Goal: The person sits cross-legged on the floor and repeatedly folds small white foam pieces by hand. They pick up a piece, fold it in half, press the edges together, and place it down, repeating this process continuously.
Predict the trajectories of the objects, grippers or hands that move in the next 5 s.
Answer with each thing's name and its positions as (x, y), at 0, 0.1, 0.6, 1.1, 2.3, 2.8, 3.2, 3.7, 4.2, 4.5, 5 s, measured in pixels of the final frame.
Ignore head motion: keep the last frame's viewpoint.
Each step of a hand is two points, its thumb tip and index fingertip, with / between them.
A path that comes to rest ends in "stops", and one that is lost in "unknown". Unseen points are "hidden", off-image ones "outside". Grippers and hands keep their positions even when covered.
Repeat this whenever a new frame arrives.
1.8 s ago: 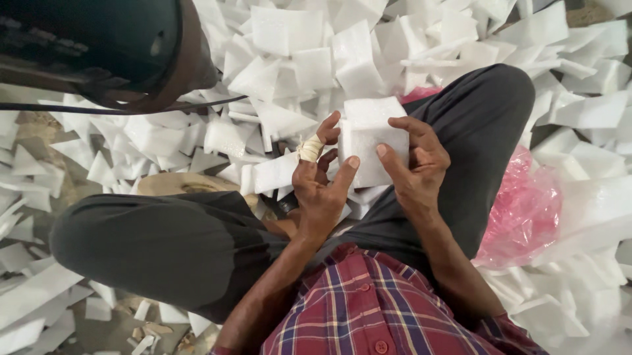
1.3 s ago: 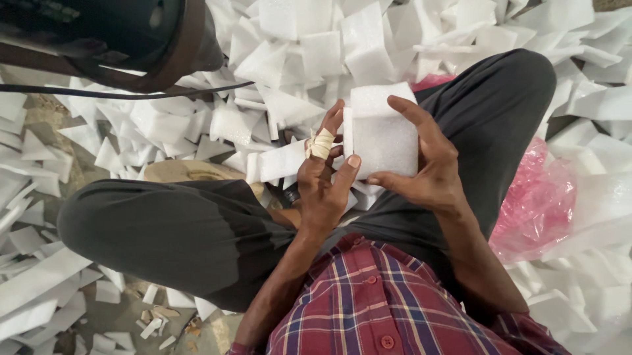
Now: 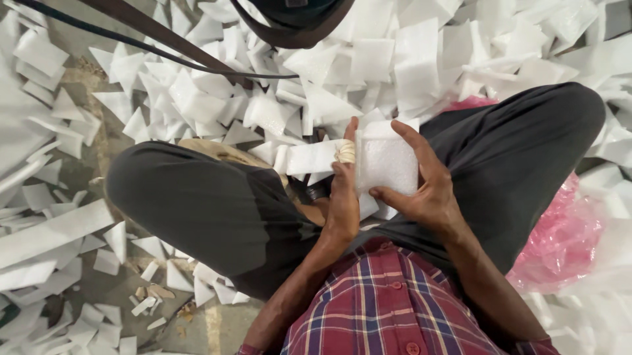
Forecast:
folded white foam piece: (386, 161) (384, 161) (373, 146) (352, 104) (357, 155) (341, 161) (347, 148) (355, 132) (355, 136) (360, 137) (363, 141)
left hand: (333, 163)/(350, 123) (316, 166)/(348, 122) (282, 164)/(334, 115) (240, 123)/(303, 65) (341, 151)/(335, 135) (325, 146)/(323, 138) (331, 141)/(323, 129) (321, 138)/(323, 123) (355, 133)/(350, 117) (373, 63)/(355, 4) unknown
right hand: (374, 193)/(398, 125) (372, 191)/(396, 123) (360, 179)/(386, 106) (338, 144)/(366, 59) (339, 179)/(360, 132) (329, 180)/(347, 140) (339, 167)/(356, 127) (364, 138)/(365, 107) (368, 139)/(364, 112) (375, 142)/(370, 117) (381, 138)/(377, 115)

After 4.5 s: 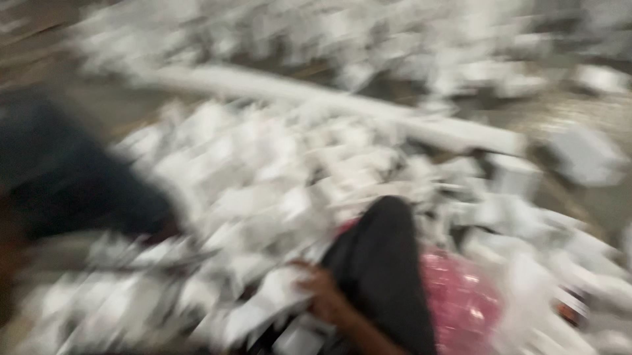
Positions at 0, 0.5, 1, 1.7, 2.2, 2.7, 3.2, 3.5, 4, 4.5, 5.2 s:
folded white foam piece: (283, 287) (288, 289) (292, 286) (282, 286) (280, 309) (287, 316) (288, 317) (286, 316) (263, 306) (242, 263) (274, 290)
left hand: (213, 256)/(197, 233) (11, 233)/outside outside (206, 325)/(179, 303) (265, 330)/(242, 297) (265, 328)/(254, 298) (268, 332)/(262, 306) (248, 337)/(265, 308) (189, 352)/(224, 293) (153, 299)/(210, 246) (285, 310)/(249, 276)
right hand: (295, 285)/(287, 267) (298, 281)/(292, 264) (303, 279)/(296, 261) (296, 305)/(298, 259) (295, 326)/(296, 285) (288, 317)/(291, 288) (286, 311)/(288, 290) (283, 306)/(283, 288) (263, 293)/(261, 278) (229, 240)/(226, 228) (270, 284)/(272, 270)

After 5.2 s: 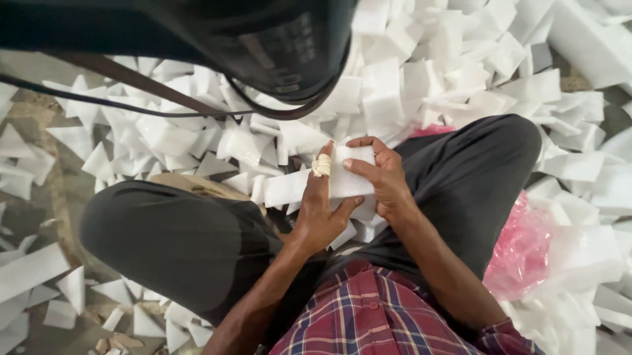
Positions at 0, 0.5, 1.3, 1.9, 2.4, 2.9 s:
folded white foam piece: (350, 172) (358, 181) (357, 178) (337, 159) (317, 131) (375, 168)
left hand: (358, 198)/(326, 145) (364, 206)/(341, 154) (365, 204)/(336, 149) (338, 180)/(303, 140) (308, 172)/(291, 146) (333, 167)/(332, 156)
right hand: (347, 163)/(349, 147) (354, 172)/(356, 156) (356, 170)/(356, 154) (347, 153)/(344, 130) (357, 158)/(335, 147) (393, 196)/(391, 184)

